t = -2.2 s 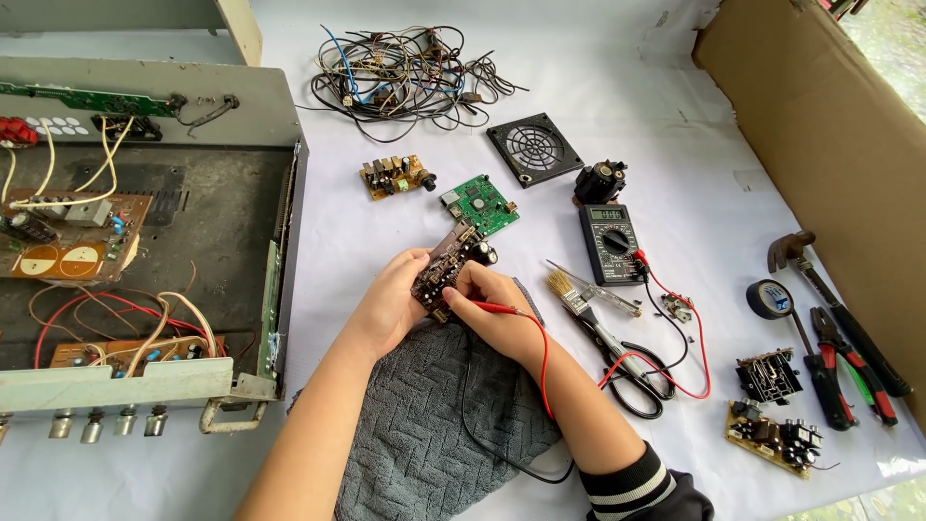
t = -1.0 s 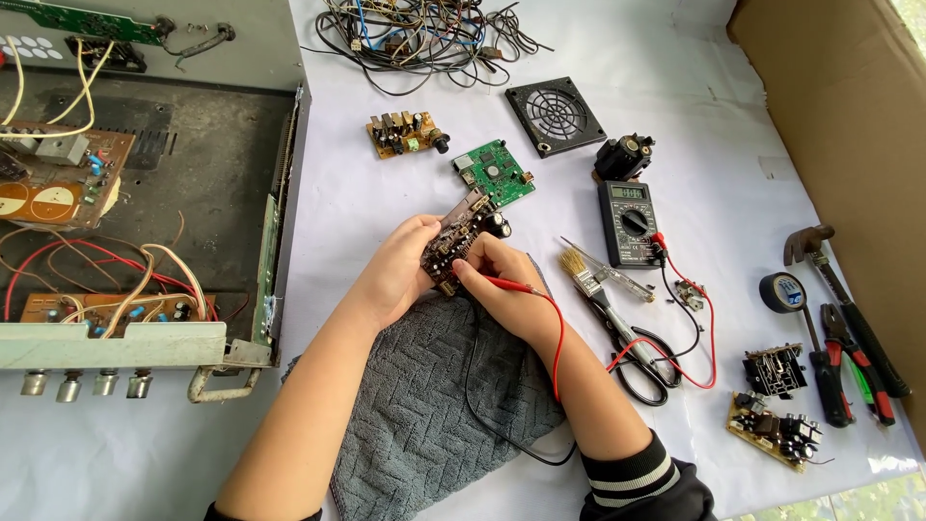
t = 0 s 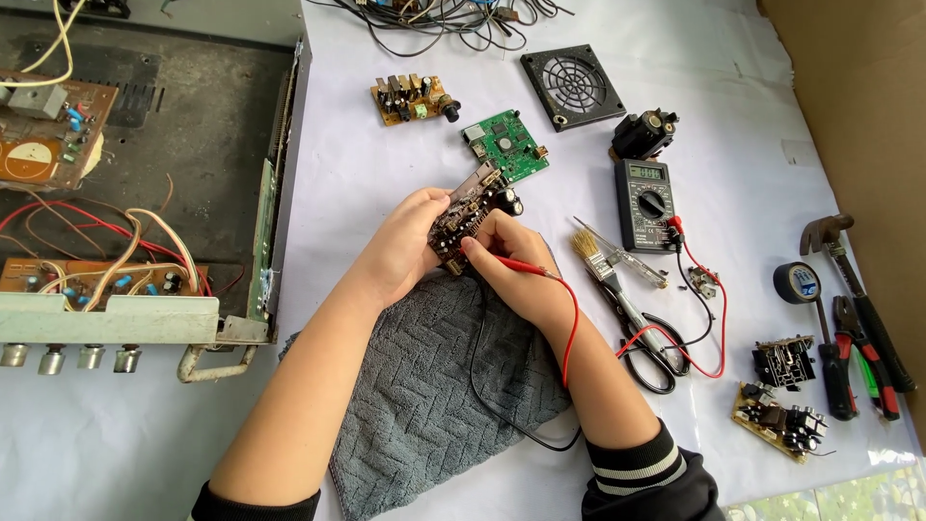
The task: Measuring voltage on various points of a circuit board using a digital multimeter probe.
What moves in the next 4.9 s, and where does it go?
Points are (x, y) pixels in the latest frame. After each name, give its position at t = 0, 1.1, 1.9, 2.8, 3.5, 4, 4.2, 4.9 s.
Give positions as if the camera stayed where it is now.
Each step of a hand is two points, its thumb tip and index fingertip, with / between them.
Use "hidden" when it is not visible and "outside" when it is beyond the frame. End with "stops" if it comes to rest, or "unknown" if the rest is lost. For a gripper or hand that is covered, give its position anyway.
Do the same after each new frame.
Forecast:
left hand: (453, 198)/(472, 196) (437, 208)/(464, 209) (432, 193)/(452, 196) (442, 195)/(460, 194) stops

